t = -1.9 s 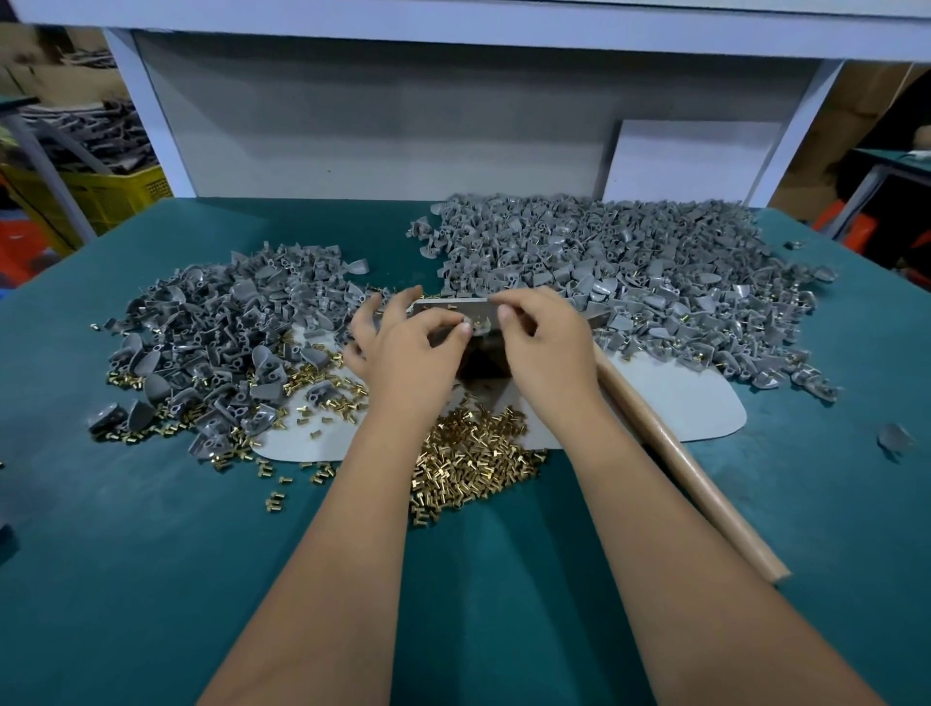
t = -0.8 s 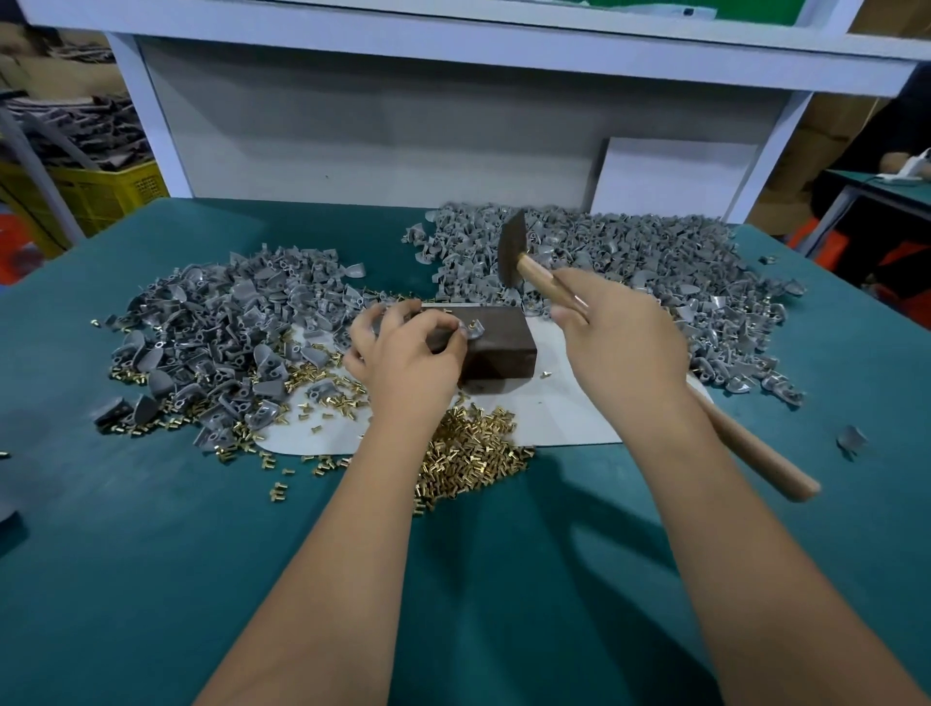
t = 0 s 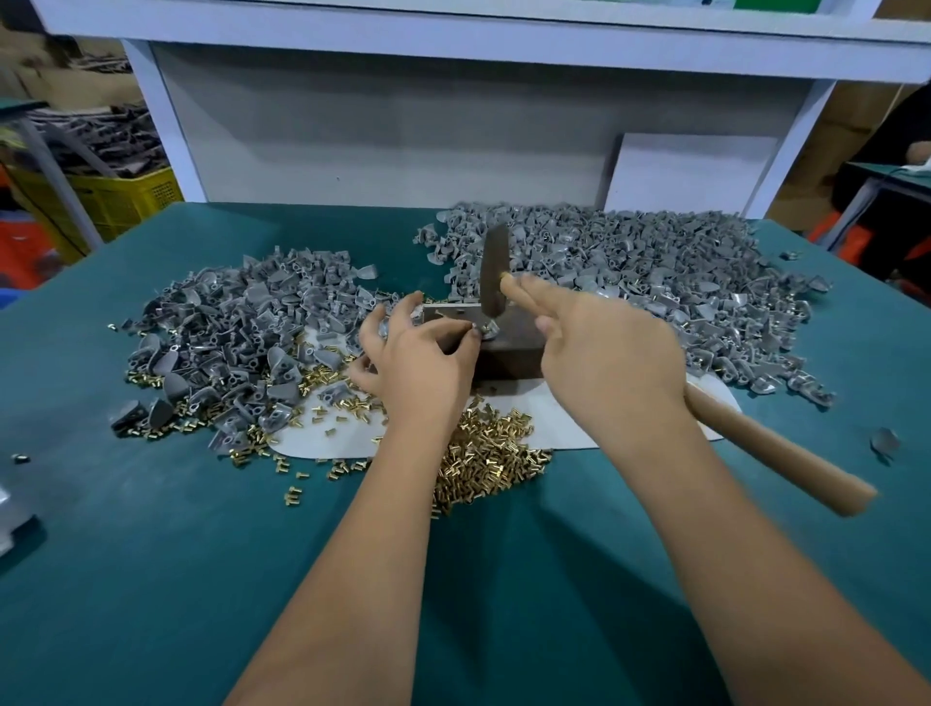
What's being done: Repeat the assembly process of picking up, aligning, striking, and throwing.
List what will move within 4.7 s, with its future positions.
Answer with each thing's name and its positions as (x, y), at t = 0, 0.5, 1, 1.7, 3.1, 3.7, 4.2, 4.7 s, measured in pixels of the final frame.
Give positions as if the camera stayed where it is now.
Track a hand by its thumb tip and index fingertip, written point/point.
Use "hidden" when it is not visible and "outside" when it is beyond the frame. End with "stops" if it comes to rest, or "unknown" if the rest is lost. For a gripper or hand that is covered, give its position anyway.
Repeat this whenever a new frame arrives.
wooden-handled hammer: (655, 378) (649, 382) (636, 378) (635, 389) (660, 426) (660, 426) (659, 420) (671, 376)
right hand: (541, 307)/(511, 253) (555, 333)/(514, 262) (549, 333)/(517, 257) (539, 321)/(501, 263) (489, 309)/(493, 321) (499, 315)/(495, 323) (587, 340)/(608, 329) (614, 315)/(634, 303)

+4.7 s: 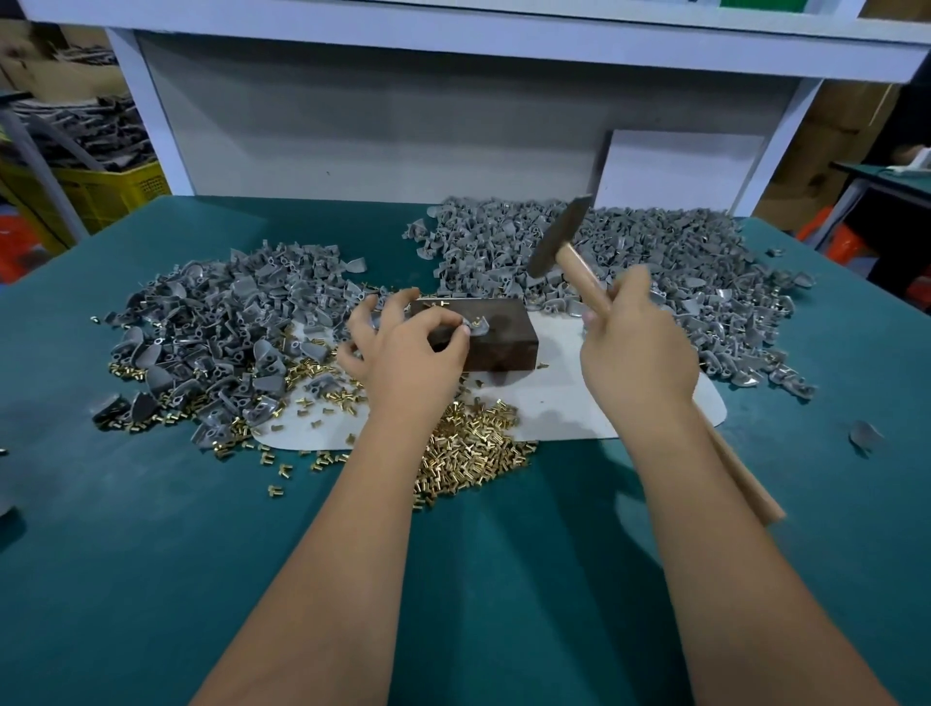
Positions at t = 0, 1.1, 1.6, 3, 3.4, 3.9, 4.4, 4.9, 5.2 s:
wooden-handled hammer: (653, 368) (639, 390) (650, 366) (658, 423) stops
small grey plastic part: hidden hidden hidden hidden hidden (382, 349) (388, 327) (446, 316) (451, 317)
small brass rivet: hidden hidden hidden hidden hidden hidden (463, 342) (494, 319) (494, 319)
left hand: (465, 322)/(465, 327) (465, 324)/(465, 324) (464, 321)/(468, 326) (404, 285)/(443, 284) (360, 363)/(346, 319) (368, 355)/(370, 345) (400, 302)/(395, 312) (423, 303)/(423, 301) (448, 317)/(446, 292)
right hand: (599, 309)/(618, 297) (548, 336)/(496, 266) (594, 294)/(586, 253) (516, 308)/(528, 259) (416, 402)/(382, 362) (420, 403)/(413, 402) (465, 352)/(460, 347) (499, 324)/(488, 316) (499, 330)/(484, 314)

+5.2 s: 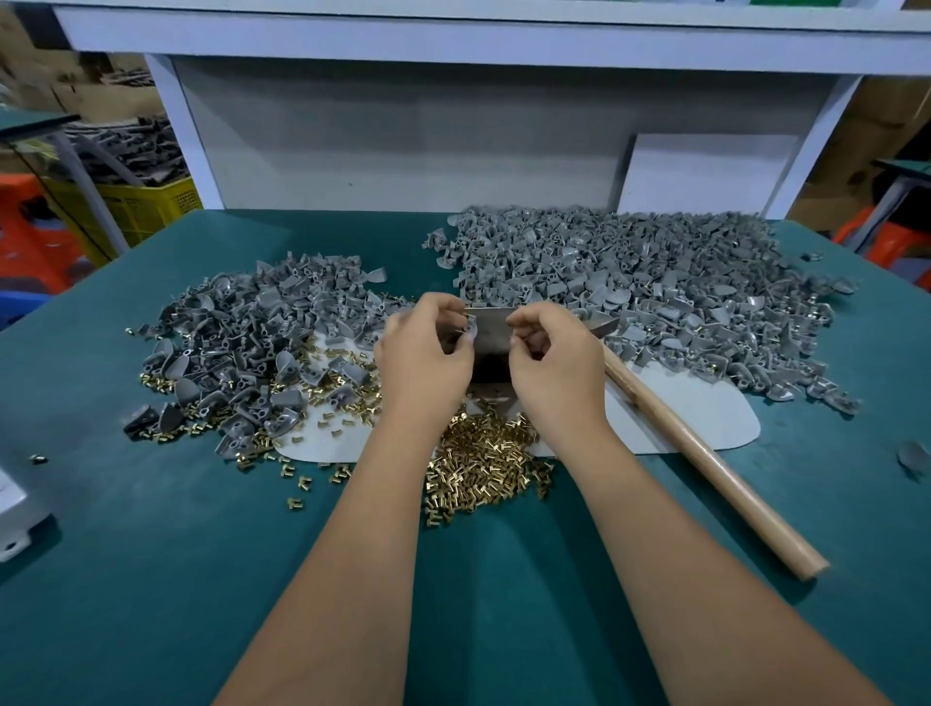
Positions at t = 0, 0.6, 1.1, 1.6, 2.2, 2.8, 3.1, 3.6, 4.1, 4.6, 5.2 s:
small grey plastic part: (470, 329) (488, 336) (497, 340) (492, 342) (482, 339) (486, 335) (487, 335) (488, 337) (486, 335) (486, 334) (495, 337)
left hand: (466, 329)/(465, 304) (471, 334)/(468, 292) (482, 341)/(491, 292) (482, 346)/(480, 302) (477, 334)/(465, 294) (474, 328)/(466, 288) (477, 329)/(473, 291) (477, 327)/(482, 297) (478, 327)/(485, 297) (486, 327)/(490, 323) (485, 332)/(488, 318)
right hand: (519, 341)/(503, 325) (516, 341)/(497, 324) (514, 340)/(493, 289) (516, 346)/(480, 298) (498, 329)/(465, 273) (492, 322)/(486, 328) (494, 327)/(489, 332) (495, 332)/(490, 336) (496, 317)/(498, 318) (506, 326)/(501, 336) (604, 357)/(630, 357)

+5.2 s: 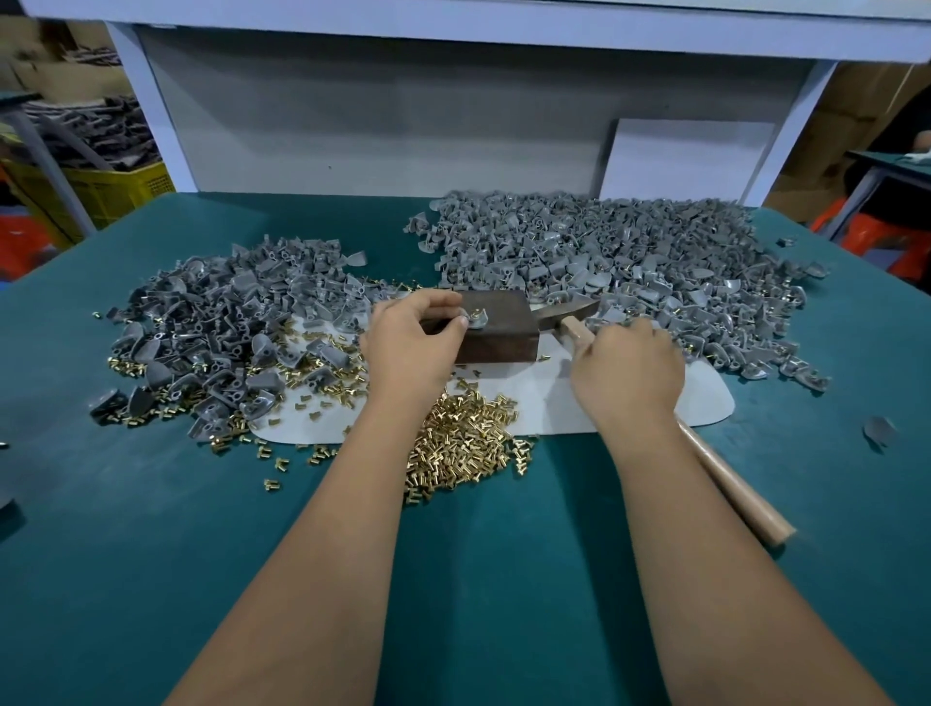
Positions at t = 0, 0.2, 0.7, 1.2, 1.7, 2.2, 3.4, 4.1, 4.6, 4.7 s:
wooden-handled hammer: (659, 412) (654, 409) (665, 366) (645, 362) (638, 356) (640, 367) (640, 365) (643, 399) (654, 416) (654, 416)
left hand: (465, 312)/(467, 298) (460, 310)/(460, 291) (467, 310)/(467, 314) (468, 309)/(465, 314) (466, 310)/(463, 315) (465, 312)/(462, 313) (463, 309)/(460, 311) (456, 309)/(463, 319) (458, 307)/(468, 315) (458, 300)/(470, 307)
right hand: (584, 338)/(609, 338) (575, 340)/(599, 339) (552, 287)/(536, 240) (533, 301)/(494, 235) (532, 295)/(491, 227) (531, 304)/(487, 239) (533, 295)/(498, 235) (590, 321)/(601, 327) (524, 304)/(532, 276) (481, 312)/(486, 277)

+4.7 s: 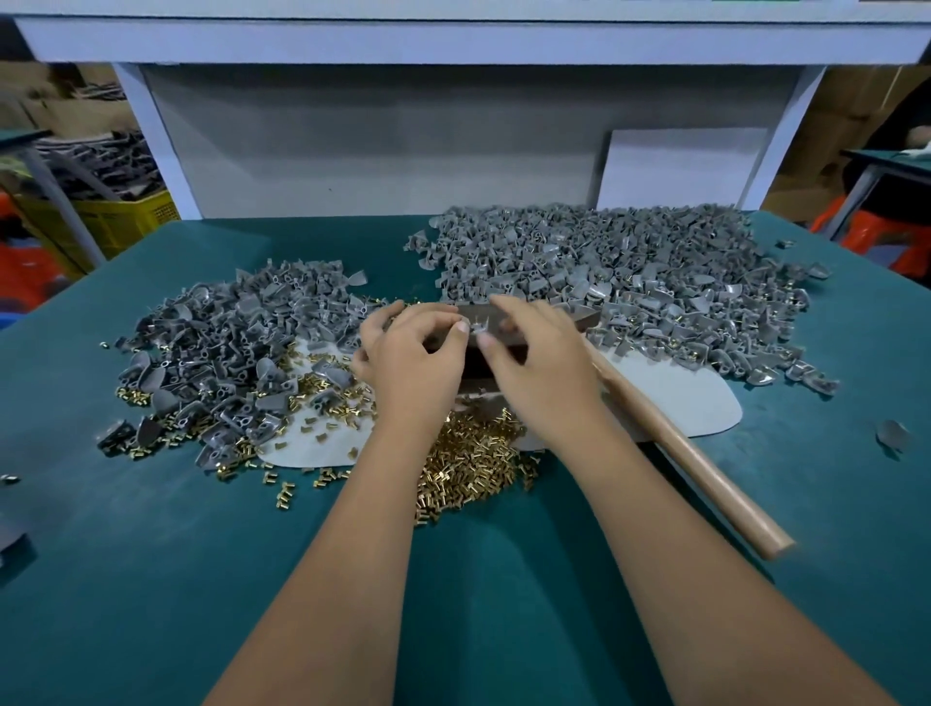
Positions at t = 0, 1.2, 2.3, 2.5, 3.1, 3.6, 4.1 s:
small grey plastic part: hidden hidden (454, 327) (448, 325) (458, 330) (463, 335) (475, 339)
left hand: (459, 317)/(471, 323) (338, 380)/(354, 354) (441, 331)/(453, 319) (432, 330)/(447, 320) (463, 330)/(458, 313) (448, 335)/(447, 283) (469, 341)/(465, 295)
right hand: (483, 328)/(486, 293) (401, 409)/(398, 408) (497, 331)/(480, 318) (495, 337)/(478, 320) (492, 337)/(478, 322) (490, 335)/(474, 296) (489, 340)/(461, 294)

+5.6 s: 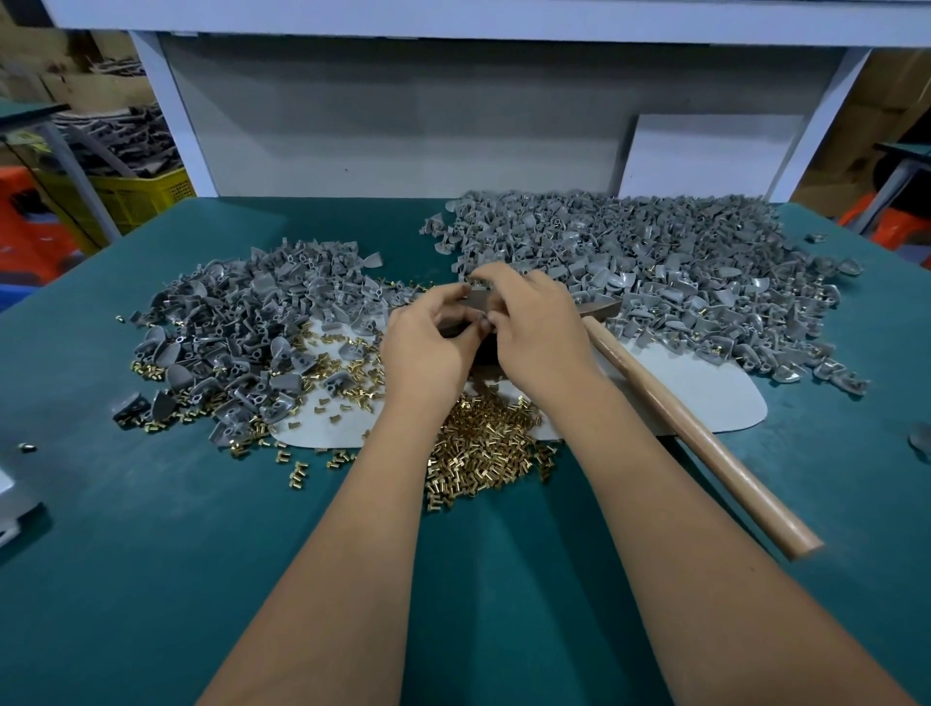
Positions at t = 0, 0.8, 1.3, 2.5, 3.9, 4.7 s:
left hand: (480, 318)/(463, 285) (479, 317)/(471, 285) (479, 318)/(475, 285) (475, 313)/(480, 298) (471, 313)/(478, 297) (462, 309)/(471, 288)
right hand: (501, 312)/(474, 267) (493, 314)/(491, 317) (489, 307)/(488, 314) (518, 283)/(505, 310) (507, 290)/(497, 312) (516, 297)/(506, 299)

